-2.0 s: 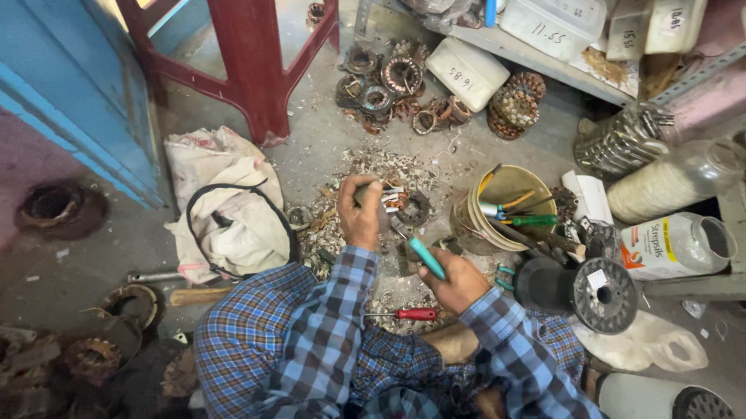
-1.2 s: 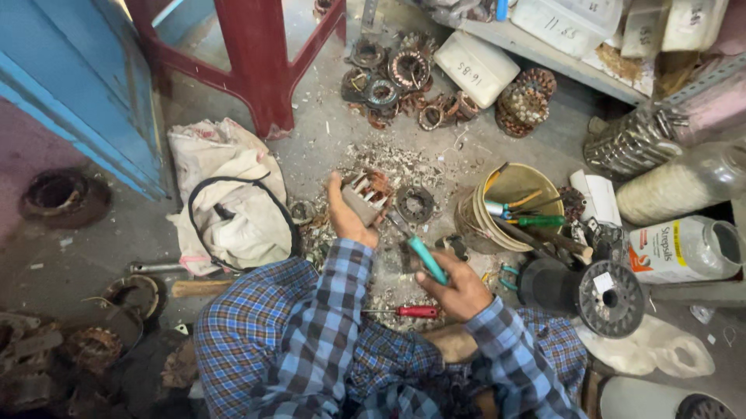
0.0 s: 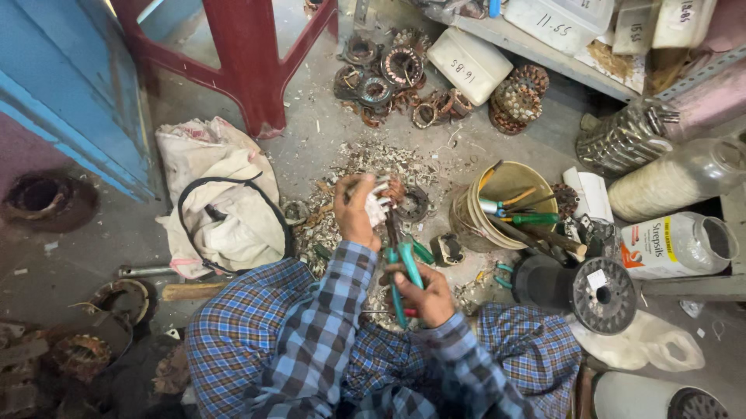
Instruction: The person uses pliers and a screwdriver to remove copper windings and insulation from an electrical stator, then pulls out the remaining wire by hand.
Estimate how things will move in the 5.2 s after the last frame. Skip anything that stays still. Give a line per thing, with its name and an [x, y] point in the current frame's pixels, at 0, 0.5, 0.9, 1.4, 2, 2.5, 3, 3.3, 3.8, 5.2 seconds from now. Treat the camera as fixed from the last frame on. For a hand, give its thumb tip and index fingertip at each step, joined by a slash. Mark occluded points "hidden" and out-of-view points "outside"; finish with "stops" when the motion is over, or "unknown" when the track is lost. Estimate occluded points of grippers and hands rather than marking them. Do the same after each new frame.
teal-handled pliers: [400, 258] [426, 252] [420, 250] [396, 262] [423, 255] [420, 251] [400, 267] [395, 260] [422, 250] [411, 260]
copper winding bundle with white sleeves: [392, 191] [388, 186] [395, 194] [391, 196] [372, 189] [396, 195] [396, 204] [374, 191] [380, 192] [393, 192]
left hand: [369, 184]/[364, 184] [347, 177]/[355, 172] [378, 185]/[369, 185] [365, 187]/[361, 188] [335, 175]/[356, 175] [376, 181]/[368, 181] [372, 180]/[370, 183] [344, 184]/[374, 182] [347, 180]/[368, 179] [362, 185]/[363, 180]
right hand: [396, 276]/[387, 268] [421, 279]/[423, 257] [420, 274]/[422, 253] [393, 281]/[384, 279] [422, 282]/[426, 252] [421, 272]/[421, 264] [395, 285]/[387, 289] [407, 280]/[385, 274] [427, 278]/[427, 258] [405, 277]/[397, 274]

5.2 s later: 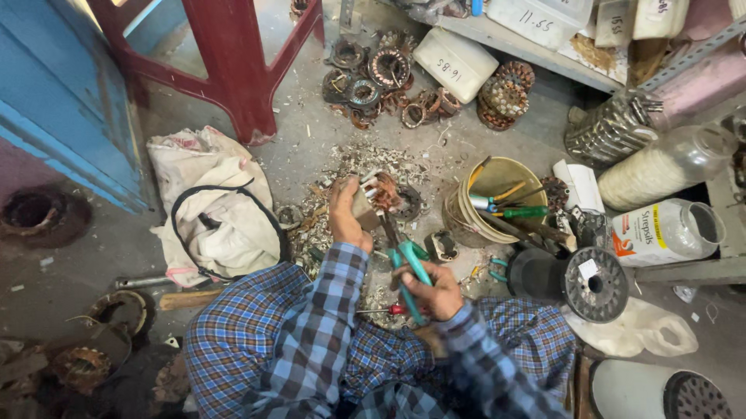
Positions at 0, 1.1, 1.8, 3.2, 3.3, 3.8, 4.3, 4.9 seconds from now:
teal-handled pliers: [403, 257] [418, 252] [401, 311] [410, 277] [405, 285] [376, 275] [407, 270] [389, 286]
square metal stator core: [366, 206] [363, 201] [349, 254] [357, 231] [354, 233] [341, 242] [353, 242] [354, 242]
copper winding bundle with white sleeves: [384, 191] [390, 196] [378, 246] [382, 222] [381, 225] [343, 220] [360, 223] [366, 225]
left hand: [352, 185]/[353, 180] [382, 201]/[349, 185] [371, 252]/[344, 238] [375, 228]/[360, 219] [370, 226]/[358, 218] [320, 221]/[335, 217] [333, 218]/[345, 212] [341, 215]/[344, 217]
right hand: [398, 275]/[390, 272] [418, 276]/[413, 258] [405, 330]/[397, 329] [413, 299]/[411, 287] [407, 306]/[404, 301] [379, 290]/[366, 291] [413, 297]/[409, 268] [385, 302]/[378, 301]

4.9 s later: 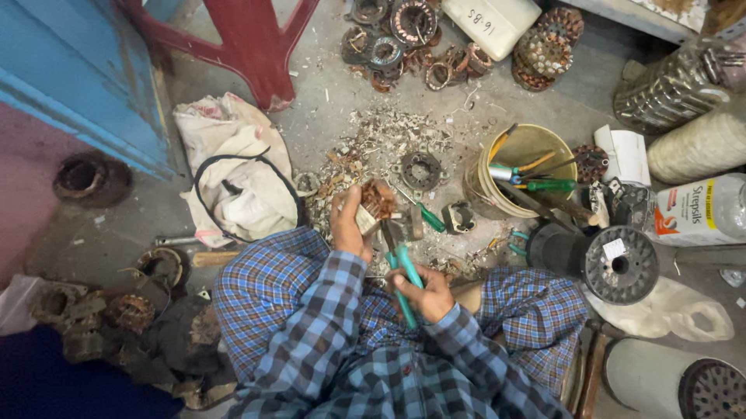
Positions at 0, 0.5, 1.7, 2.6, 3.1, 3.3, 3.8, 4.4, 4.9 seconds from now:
teal-handled pliers: [400, 262] [426, 253] [424, 255] [418, 252] [401, 257] [415, 253] [417, 251] [425, 232] [406, 265]
square metal stator core: [366, 216] [363, 218] [367, 214] [369, 201] [367, 207] [369, 211] [370, 202] [361, 205] [387, 215]
copper winding bundle with white sleeves: [379, 199] [366, 197] [369, 191] [390, 191] [382, 191] [370, 190] [391, 191] [363, 184] [398, 199]
left hand: [353, 188]/[356, 190] [332, 192]/[361, 184] [331, 195]/[360, 185] [386, 199]/[367, 186] [361, 188]/[353, 185] [342, 190]/[348, 188] [379, 196]/[364, 187] [338, 195]/[339, 190] [378, 209]/[373, 190]
right hand: [395, 278]/[388, 275] [422, 278]/[423, 252] [419, 285]/[408, 261] [414, 277]/[410, 269] [396, 274]/[386, 261] [408, 278]/[407, 258] [412, 274]/[413, 257] [413, 254]/[414, 251] [416, 248]/[425, 231]

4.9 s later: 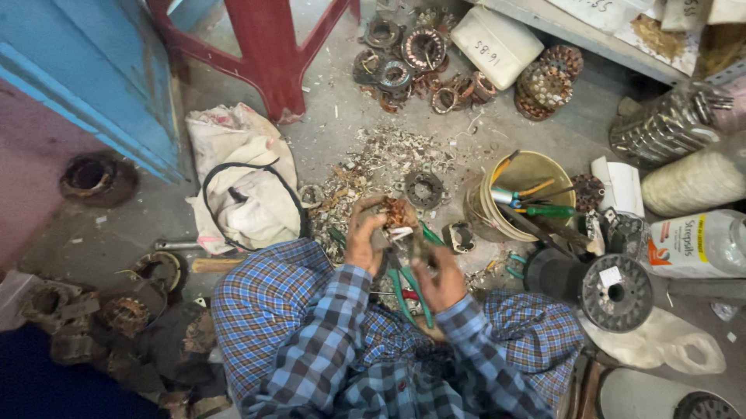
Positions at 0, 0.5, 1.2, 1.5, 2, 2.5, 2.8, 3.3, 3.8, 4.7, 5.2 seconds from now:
square metal stator core: [386, 229] [400, 235] [403, 243] [382, 232] [368, 200] [307, 115] stops
copper winding bundle with white sleeves: [397, 214] [407, 224] [426, 257] [510, 230] [462, 300] [435, 282] [455, 203] [451, 128] stops
round gray stator core: [394, 76] [394, 76] [394, 76] [394, 76] [394, 76] [394, 76] [394, 76] [394, 76] [394, 76] [389, 89] [350, 181]
left hand: [383, 220]/[378, 202] [393, 218]/[391, 208] [402, 215]/[400, 209] [369, 203]/[379, 200] [352, 180]/[358, 186] [347, 174]/[350, 167] [333, 159]/[330, 157] [331, 142]/[330, 139] [332, 130]/[331, 125] [337, 132]/[337, 136] [330, 150]/[356, 151]
right hand: [417, 261]/[425, 245] [417, 237]/[430, 208] [444, 238]/[449, 232] [527, 220]/[534, 216] [457, 297]/[459, 278] [448, 283]/[449, 258] [455, 202]/[462, 174] [423, 173]/[426, 155] [393, 90]/[407, 91] [400, 85]/[404, 95] [422, 287]/[424, 279]

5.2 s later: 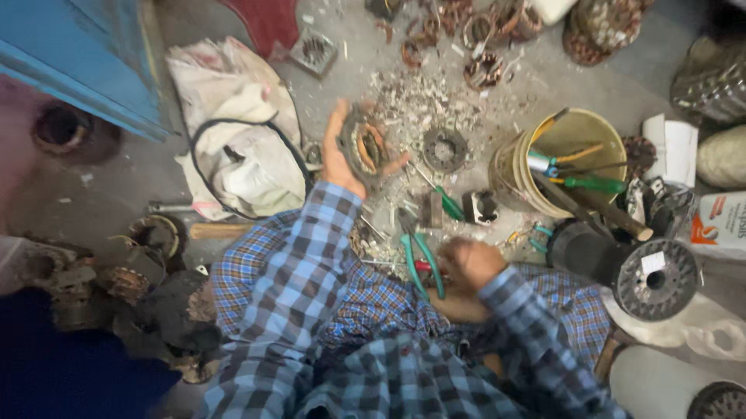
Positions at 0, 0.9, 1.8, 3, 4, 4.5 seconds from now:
red-handled screwdriver: [423, 268] [483, 260] [389, 260] [420, 304] [416, 266] [416, 266]
round gray stator core: [362, 145] [350, 160] [330, 153] [349, 163] [431, 193] [389, 173]
small copper winding ring: [369, 148] [356, 157] [339, 153] [360, 151] [419, 196] [445, 217]
left hand: [339, 106]/[371, 109] [319, 116]/[347, 135] [289, 110]/[323, 127] [324, 116]/[347, 106] [424, 189]/[444, 150] [384, 161]/[398, 125]
right hand: [437, 262]/[439, 252] [502, 295]/[501, 275] [399, 307]/[397, 271] [422, 315]/[430, 302] [413, 206]/[417, 204] [458, 229]/[456, 229]

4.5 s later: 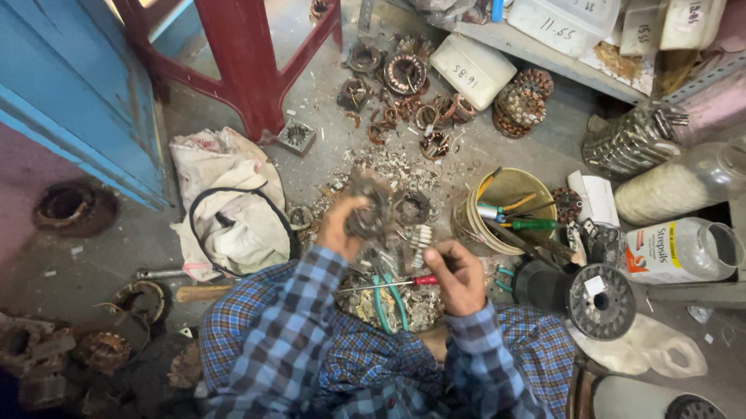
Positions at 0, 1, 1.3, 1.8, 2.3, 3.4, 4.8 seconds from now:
round gray stator core: [367, 212] [340, 188] [365, 218] [370, 216] [380, 221] [387, 229] [306, 160]
small copper winding ring: [416, 242] [397, 147] stops
left hand: [362, 201]/[371, 176] [318, 174]/[338, 167] [363, 201]/[365, 171] [377, 208]/[375, 199] [385, 202]/[387, 197] [385, 210]/[389, 212] [272, 151]/[295, 159]
right hand: [429, 255]/[427, 255] [391, 221]/[393, 215] [395, 211]/[394, 212] [389, 215]/[385, 220] [401, 209]/[397, 212] [404, 212]/[403, 214] [411, 272]/[407, 268]

